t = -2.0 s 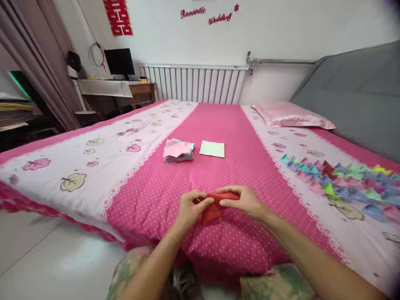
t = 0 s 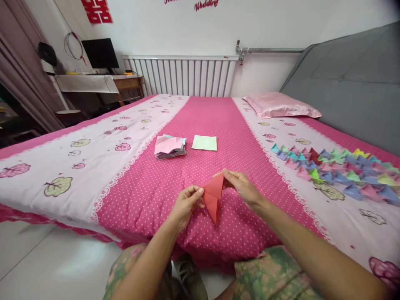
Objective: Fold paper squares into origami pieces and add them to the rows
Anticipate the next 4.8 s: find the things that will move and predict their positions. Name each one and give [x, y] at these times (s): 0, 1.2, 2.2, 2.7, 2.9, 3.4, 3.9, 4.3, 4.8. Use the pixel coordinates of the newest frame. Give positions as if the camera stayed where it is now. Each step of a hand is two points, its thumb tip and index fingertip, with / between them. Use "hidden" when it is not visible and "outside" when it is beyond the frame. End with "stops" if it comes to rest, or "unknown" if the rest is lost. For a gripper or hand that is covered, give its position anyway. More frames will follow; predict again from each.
left hand: [204, 191]/[203, 195] [203, 188]/[204, 190] [201, 188]/[204, 189] [202, 187]/[204, 188] [201, 188]/[203, 188] [201, 187]/[203, 188] [205, 188]/[209, 192] [209, 188]/[217, 185] [207, 190]/[207, 181]
right hand: [224, 170]/[219, 184] [220, 176]/[212, 175] [217, 177]/[211, 175] [217, 177]/[212, 174] [217, 177]/[211, 173] [217, 177]/[211, 172] [210, 193]/[207, 181] [215, 186]/[210, 180] [218, 191]/[203, 181]

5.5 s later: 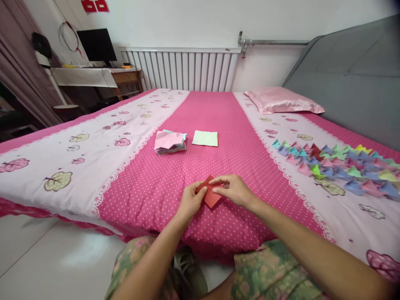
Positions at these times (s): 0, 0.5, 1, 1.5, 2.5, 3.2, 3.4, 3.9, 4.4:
red origami paper: [211, 195] [208, 193] [209, 191] [210, 188] [210, 186] [209, 187] [209, 188] [209, 188] [210, 192]
left hand: [211, 188]/[212, 183] [211, 196]/[212, 184] [208, 201]/[204, 186] [201, 191]/[204, 186] [205, 196]/[211, 186] [202, 184]/[199, 186] [200, 183]/[197, 187] [196, 184]/[196, 184] [202, 192]/[212, 185]
right hand: [213, 189]/[208, 183] [210, 193]/[204, 179] [213, 204]/[211, 185] [221, 193]/[217, 185] [220, 187]/[217, 188] [217, 185]/[220, 189] [216, 185]/[220, 189] [218, 186]/[220, 184] [215, 185]/[217, 180]

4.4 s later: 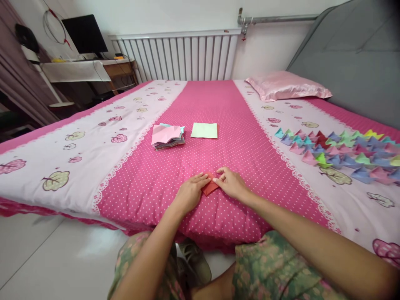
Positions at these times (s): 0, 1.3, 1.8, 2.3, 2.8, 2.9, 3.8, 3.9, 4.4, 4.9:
red origami paper: [210, 186] [210, 183] [208, 176] [208, 175] [209, 177] [209, 177] [211, 176] [211, 177] [208, 179] [208, 180]
left hand: [201, 186]/[212, 179] [210, 188]/[210, 186] [204, 181]/[203, 177] [204, 181]/[203, 178] [205, 181]/[204, 178] [205, 181]/[205, 178] [202, 181]/[205, 179] [201, 182]/[204, 179] [209, 183]/[212, 184] [208, 185]/[210, 184]
right hand: [215, 178]/[217, 173] [213, 184]/[212, 171] [215, 179]/[212, 162] [216, 180]/[212, 160] [216, 179]/[214, 169] [216, 179]/[216, 171] [222, 183]/[209, 181] [221, 180]/[210, 181] [212, 186]/[209, 180] [214, 183]/[211, 171]

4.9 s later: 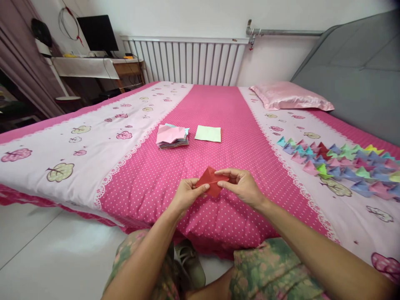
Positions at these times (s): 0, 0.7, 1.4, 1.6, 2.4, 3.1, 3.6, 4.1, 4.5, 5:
red origami paper: [211, 182] [209, 184] [207, 184] [208, 184] [213, 177] [214, 174] [213, 181] [212, 180] [213, 181] [212, 186]
left hand: [211, 186]/[213, 186] [214, 187]/[213, 187] [210, 186]/[210, 187] [213, 188]/[212, 189] [208, 181]/[209, 183] [206, 178]/[209, 181] [210, 187]/[209, 176] [209, 187]/[209, 177] [208, 190]/[212, 181] [208, 188]/[211, 174]
right hand: [218, 184]/[215, 173] [216, 186]/[214, 176] [222, 184]/[215, 169] [218, 189]/[214, 172] [218, 182]/[216, 178] [220, 180]/[218, 176] [223, 180]/[219, 178] [220, 177]/[220, 178] [220, 177]/[225, 177] [218, 179]/[226, 176]

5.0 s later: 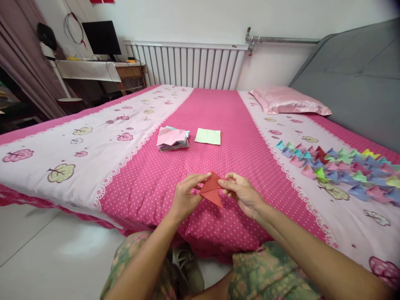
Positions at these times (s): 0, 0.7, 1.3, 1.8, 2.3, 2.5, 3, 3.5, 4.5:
red origami paper: [212, 188] [202, 180] [206, 177] [217, 188] [214, 186] [206, 193] [210, 209] [207, 202] [210, 199]
left hand: [207, 190]/[211, 176] [207, 184]/[209, 182] [209, 183]/[210, 184] [217, 190]/[216, 193] [210, 187]/[212, 189] [208, 192]/[207, 192] [214, 204]/[216, 200] [211, 197]/[212, 188] [213, 191]/[213, 186]
right hand: [218, 181]/[226, 179] [222, 174]/[214, 179] [218, 182]/[216, 183] [221, 177]/[219, 185] [231, 171]/[219, 170] [227, 185]/[217, 166] [219, 203]/[214, 204] [214, 195]/[216, 197] [213, 191]/[217, 185]

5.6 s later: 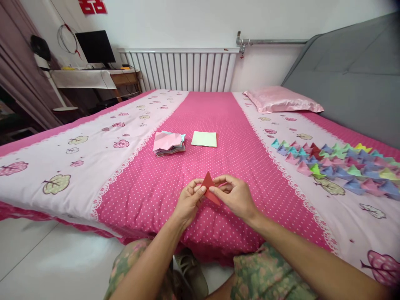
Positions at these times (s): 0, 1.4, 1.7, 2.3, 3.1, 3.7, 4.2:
red origami paper: [209, 187] [212, 190] [202, 183] stops
left hand: [208, 187]/[205, 182] [209, 190]/[211, 186] [201, 184]/[201, 181] stops
right hand: [211, 188]/[212, 184] [217, 180]/[210, 177] [212, 191]/[208, 181] [210, 195]/[206, 185] stops

